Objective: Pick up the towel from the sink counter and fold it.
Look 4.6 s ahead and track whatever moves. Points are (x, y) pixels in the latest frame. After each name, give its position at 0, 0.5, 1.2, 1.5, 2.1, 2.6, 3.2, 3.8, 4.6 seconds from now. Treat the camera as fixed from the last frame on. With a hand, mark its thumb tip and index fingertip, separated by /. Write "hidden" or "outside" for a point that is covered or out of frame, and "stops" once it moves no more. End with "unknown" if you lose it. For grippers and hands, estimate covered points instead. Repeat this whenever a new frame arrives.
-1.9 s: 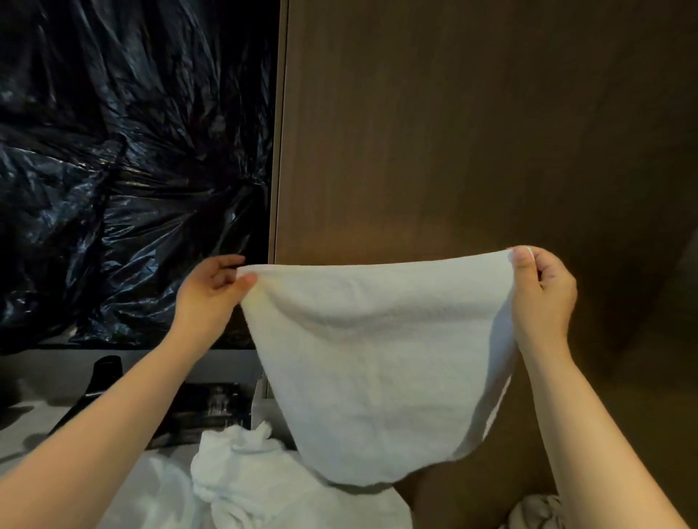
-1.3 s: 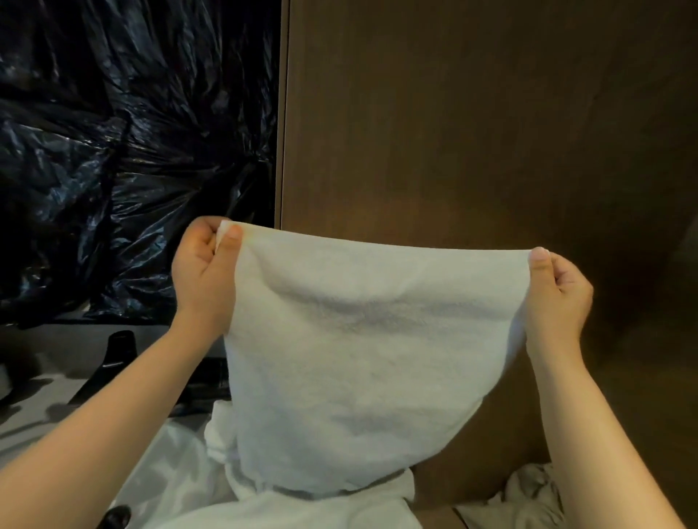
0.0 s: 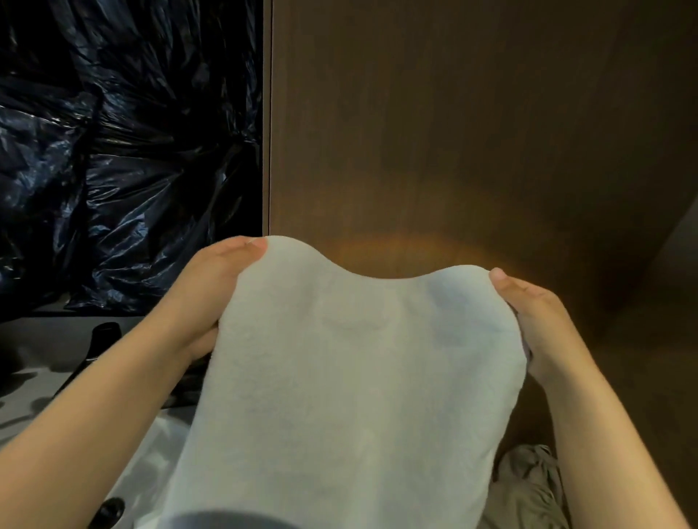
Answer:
white hand towel: (354, 420) (338, 459) (327, 474) (317, 487) (311, 505) (308, 514) (307, 494) (287, 357) (293, 339)
left hand: (261, 238)/(282, 246) (247, 335)/(248, 345) (295, 375)/(296, 378) (298, 388)/(299, 388) (292, 399)/(296, 396) (290, 395)/(297, 391) (295, 387)/(290, 371) (245, 238)/(244, 218) (244, 204)/(242, 183)
right hand: (483, 266)/(470, 279) (446, 352)/(448, 350) (362, 372)/(351, 354) (333, 382)/(328, 372) (318, 393)/(309, 384) (315, 393)/(311, 392) (332, 369)/(326, 372) (371, 250)/(369, 254) (382, 225)/(372, 226)

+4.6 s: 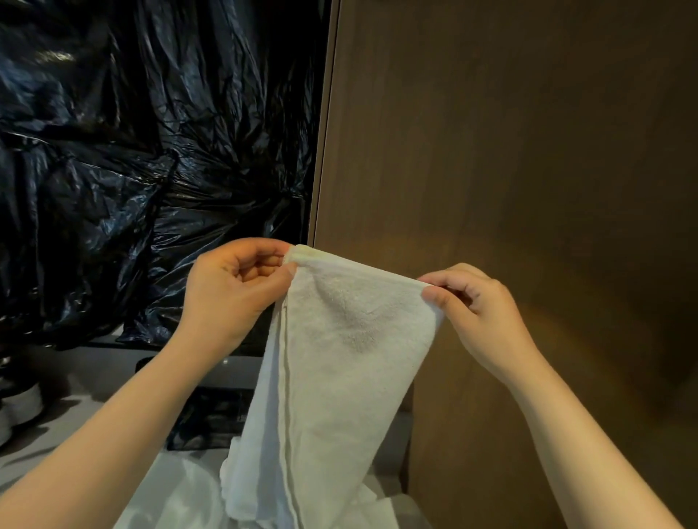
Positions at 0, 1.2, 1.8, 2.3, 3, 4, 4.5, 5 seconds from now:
white hand towel: (333, 398) (352, 418) (353, 440) outside outside outside stops
left hand: (296, 265)/(297, 246) (318, 357)/(322, 344) (323, 400)/(318, 405) outside (300, 525)/(290, 505) outside outside outside
right hand: (423, 286)/(414, 287) (366, 277)/(365, 287) (438, 320)/(429, 339) (456, 524)/outside outside/(442, 524) outside/(271, 528) (271, 512)/(273, 516) (268, 518)/outside

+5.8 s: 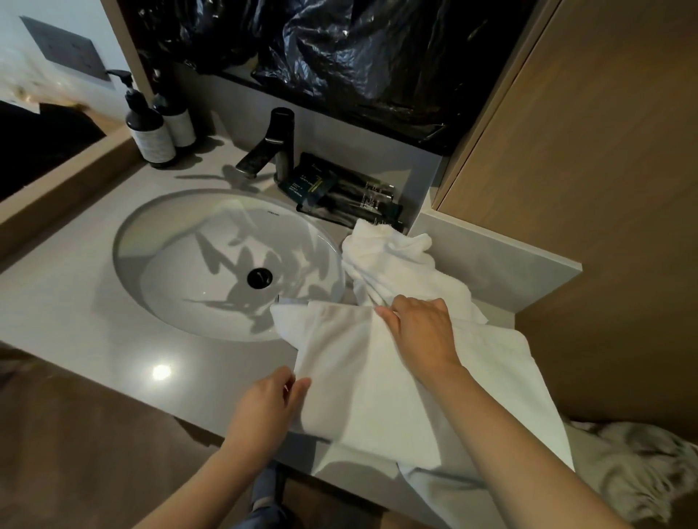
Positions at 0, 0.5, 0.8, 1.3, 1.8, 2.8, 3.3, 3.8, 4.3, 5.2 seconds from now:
white hand towel: (409, 395) (420, 393) (425, 397) (416, 392) (458, 360) (448, 356) (418, 363) (418, 355) (417, 356) (408, 368)
left hand: (309, 377)/(300, 396) (369, 328)/(363, 315) (416, 325)/(398, 310) (409, 322)/(388, 319) (446, 296)/(440, 286) (420, 394)/(408, 378) (383, 423)/(381, 416) (450, 412)/(457, 384) (453, 441)/(475, 406) (494, 339)/(471, 322)
right hand: (381, 304)/(399, 322) (463, 333)/(465, 319) (473, 345)/(469, 324) (481, 352)/(485, 344) (543, 327)/(567, 329) (532, 426)/(539, 413) (491, 468)/(494, 453) (555, 443)/(541, 470) (530, 462)/(523, 494) (523, 441)/(504, 439)

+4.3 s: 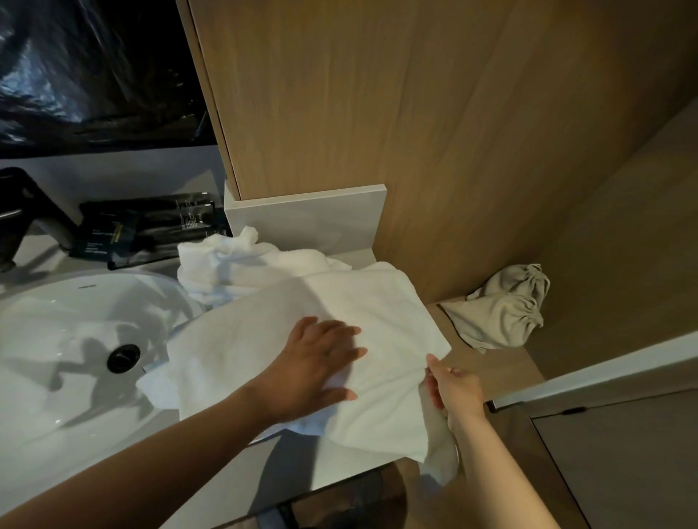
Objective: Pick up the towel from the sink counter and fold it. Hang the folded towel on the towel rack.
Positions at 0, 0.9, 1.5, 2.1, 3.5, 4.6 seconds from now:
white hand towel: (300, 338) (301, 352) (338, 349) outside hidden hidden
left hand: (356, 390)/(362, 348) (356, 282)/(335, 279) (408, 254)/(393, 262) outside unknown
right hand: (429, 358)/(432, 387) (413, 348)/(400, 356) (475, 349)/(449, 339) outside unknown

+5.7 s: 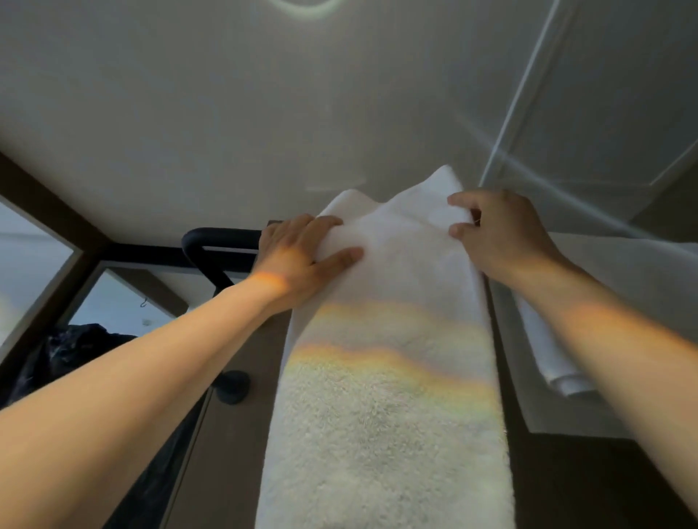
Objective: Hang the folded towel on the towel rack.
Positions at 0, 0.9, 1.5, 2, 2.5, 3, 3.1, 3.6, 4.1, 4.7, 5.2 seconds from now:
white hand towel: (387, 376) (399, 386) (400, 363) (393, 314) (400, 316) (405, 315) (404, 305) (401, 293) (405, 298) (397, 303) (395, 303)
left hand: (355, 246)/(339, 219) (341, 261)/(315, 274) (334, 255)/(322, 290) (341, 202)/(313, 197) (339, 205)/(326, 202) (341, 250)/(332, 269) (344, 243)/(336, 260) (342, 216)/(306, 221) (362, 283)/(356, 313) (340, 341)/(338, 356) (332, 355)/(329, 370)
right hand: (451, 224)/(448, 195) (416, 236)/(428, 234) (486, 270)/(485, 307) (466, 221)/(487, 254) (459, 217)/(458, 230) (473, 266)/(468, 290) (475, 258)/(469, 276) (463, 234)/(484, 248) (470, 302)/(472, 324) (458, 332)/(453, 358) (460, 359)/(447, 359)

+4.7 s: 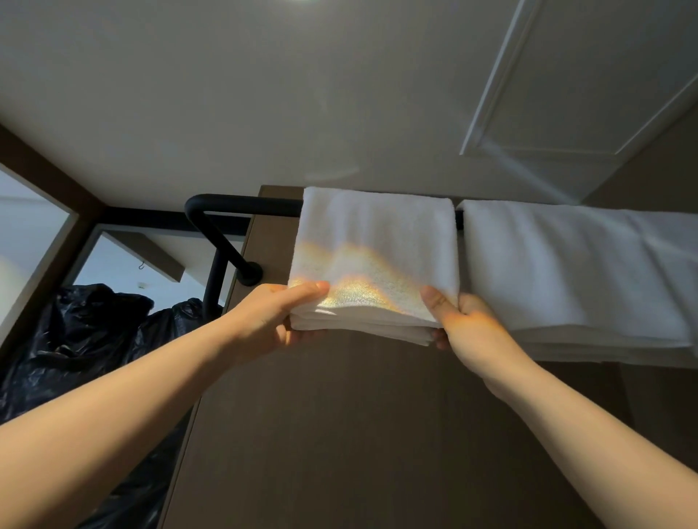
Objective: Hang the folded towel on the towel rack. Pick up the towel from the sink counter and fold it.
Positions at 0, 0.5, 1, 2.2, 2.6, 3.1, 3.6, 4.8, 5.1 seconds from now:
white hand towel: (374, 260) (373, 260) (374, 262) (368, 264) (372, 265) (385, 266) (388, 266) hidden hidden
left hand: (327, 290)/(327, 304) (321, 301)/(320, 315) (318, 299)/(313, 295) (321, 306)/(317, 311) (323, 308)/(321, 311) (337, 310)/(333, 312) (339, 348)/(333, 351) unknown
right hand: (423, 282)/(420, 304) (423, 303)/(416, 305) (426, 309)/(441, 303) (354, 203)/(380, 205) (356, 206)/(384, 206) (372, 208)/(397, 210) (404, 355)/(408, 331) outside unknown

